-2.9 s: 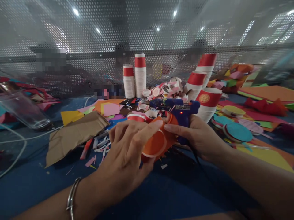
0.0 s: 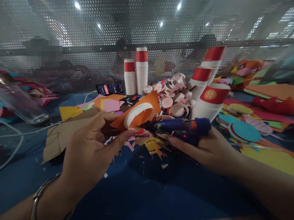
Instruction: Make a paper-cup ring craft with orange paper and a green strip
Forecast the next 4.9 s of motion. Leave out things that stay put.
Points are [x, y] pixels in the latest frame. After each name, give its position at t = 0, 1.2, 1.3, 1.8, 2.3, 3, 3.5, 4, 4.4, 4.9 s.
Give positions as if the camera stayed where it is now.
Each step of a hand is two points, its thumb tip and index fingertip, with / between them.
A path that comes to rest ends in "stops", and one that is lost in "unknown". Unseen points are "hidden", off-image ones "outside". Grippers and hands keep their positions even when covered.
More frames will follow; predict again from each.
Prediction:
orange paper square with white cup ring: [138, 114] [140, 117] [140, 117] [135, 114] [133, 113] [130, 113] [144, 136] [147, 187] stops
blue hot glue gun: [183, 128] [184, 130] [184, 129] [182, 127] [187, 118] [188, 114] [193, 109] stops
cut-down red and white paper cup: [139, 131] [139, 131] [139, 131] [139, 131] [139, 131] [139, 131] [139, 131] [139, 131] [139, 131] [145, 129]
left hand: [135, 131]/[130, 119] [134, 132]/[131, 121] [135, 132]/[131, 122] [130, 128]/[126, 118] unknown
right hand: [168, 139]/[157, 133] [171, 138]/[164, 134] [172, 137]/[163, 132] [171, 134]/[163, 130] [173, 129]/[165, 126] [172, 125]/[170, 128] [176, 118]/[183, 127] [176, 117]/[183, 126] [177, 116]/[182, 125] [176, 116]/[184, 127]

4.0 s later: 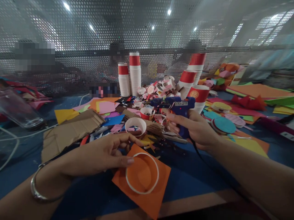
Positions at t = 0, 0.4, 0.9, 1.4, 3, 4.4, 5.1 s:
orange paper square with white cup ring: [142, 175] [142, 174] [142, 174] [142, 174] [129, 158] [138, 167] [138, 163]
blue hot glue gun: [178, 107] [178, 108] [178, 107] [179, 107] [188, 101] [185, 104] [184, 106]
cut-down red and white paper cup: [136, 128] [136, 128] [139, 127] [121, 112] [111, 109] stops
left hand: [140, 159]/[144, 147] [134, 152]/[139, 140] [130, 133]/[135, 123] [118, 121]/[118, 115] [125, 145]/[121, 148] [134, 144]/[124, 151] [130, 151]/[122, 157]
right hand: [165, 115]/[172, 122] [165, 114]/[171, 121] [164, 114]/[172, 124] [165, 113]/[173, 123] [172, 108]/[178, 117] [169, 111]/[180, 122] [168, 113]/[176, 122]

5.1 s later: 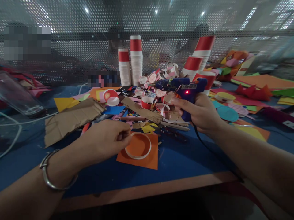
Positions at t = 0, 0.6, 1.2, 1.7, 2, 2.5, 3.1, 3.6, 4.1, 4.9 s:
orange paper square with white cup ring: [138, 147] [139, 131] [137, 134] [132, 144] [133, 145] [132, 144] [132, 144] [133, 145] [132, 145] hidden
blue hot glue gun: [186, 90] [186, 88] [189, 74] [204, 70] [184, 79] [165, 98] [167, 97] [167, 103] [171, 103] [184, 100]
left hand: [130, 136]/[122, 142] [128, 124]/[122, 130] [134, 128]/[129, 120] [128, 145]/[132, 132] [127, 146]/[132, 132] [127, 146]/[132, 134] [130, 144]/[131, 136] [131, 142]/[133, 136] [132, 142]/[133, 137] unknown
right hand: [169, 98]/[177, 108] [168, 99]/[178, 110] [170, 96]/[181, 107] [183, 94]/[191, 102] [174, 100]/[176, 103] [165, 107]/[166, 106] [165, 107]/[164, 103] [164, 113]/[169, 110] [168, 114]/[172, 112] [176, 111]/[191, 116]

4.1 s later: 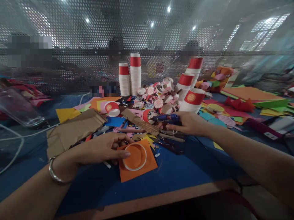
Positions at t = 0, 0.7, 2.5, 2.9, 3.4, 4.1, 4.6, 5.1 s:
blue hot glue gun: [169, 119] [181, 117] [200, 123] [180, 119] [191, 129] [192, 132] stops
right hand: [166, 126]/[170, 123] [174, 122]/[187, 128] [188, 124]/[206, 127] [177, 120]/[191, 122] [181, 127]/[199, 134] [189, 115]/[193, 121] [186, 137]/[188, 138] [193, 139]/[191, 139]

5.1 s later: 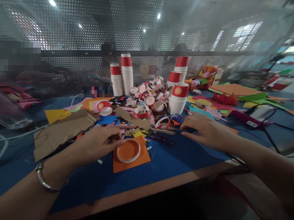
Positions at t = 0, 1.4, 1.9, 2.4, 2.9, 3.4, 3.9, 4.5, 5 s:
orange paper square with white cup ring: [129, 152] [129, 152] [129, 152] [130, 154] [128, 157] [125, 124] [124, 124] [120, 117] [123, 116]
dark-handled scissors: [161, 139] [161, 139] [161, 139] [161, 139] [160, 137] [158, 135] [155, 129] [154, 112] [149, 117]
left hand: [126, 141]/[118, 146] [128, 142]/[118, 149] [128, 143]/[119, 149] [126, 146]/[116, 151] [126, 143]/[119, 149] [115, 119]/[110, 127] [117, 119]/[110, 121] [127, 123]/[122, 117] [129, 129]/[127, 118]
right hand: [183, 132]/[182, 132] [185, 132]/[184, 134] [182, 132]/[181, 132] [166, 135]/[167, 138] [161, 140]/[163, 143] [162, 139]/[164, 141] [158, 130]/[156, 132] [155, 108]/[157, 122] [150, 115]/[148, 123]

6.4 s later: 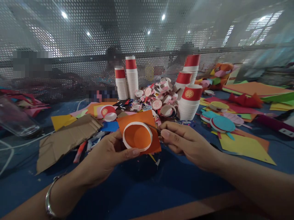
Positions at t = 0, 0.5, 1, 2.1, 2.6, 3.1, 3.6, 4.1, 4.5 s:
orange paper square with white cup ring: [138, 136] [139, 138] [138, 139] [139, 137] [137, 135] [141, 138] [135, 131] [133, 129] [133, 128]
left hand: [145, 150]/[147, 133] [146, 152]/[147, 135] [144, 153]/[145, 136] [141, 148]/[141, 131] [138, 140]/[137, 135] [142, 144]/[138, 142] [135, 136]/[132, 134] [134, 135]/[128, 135] [134, 134]/[128, 135]

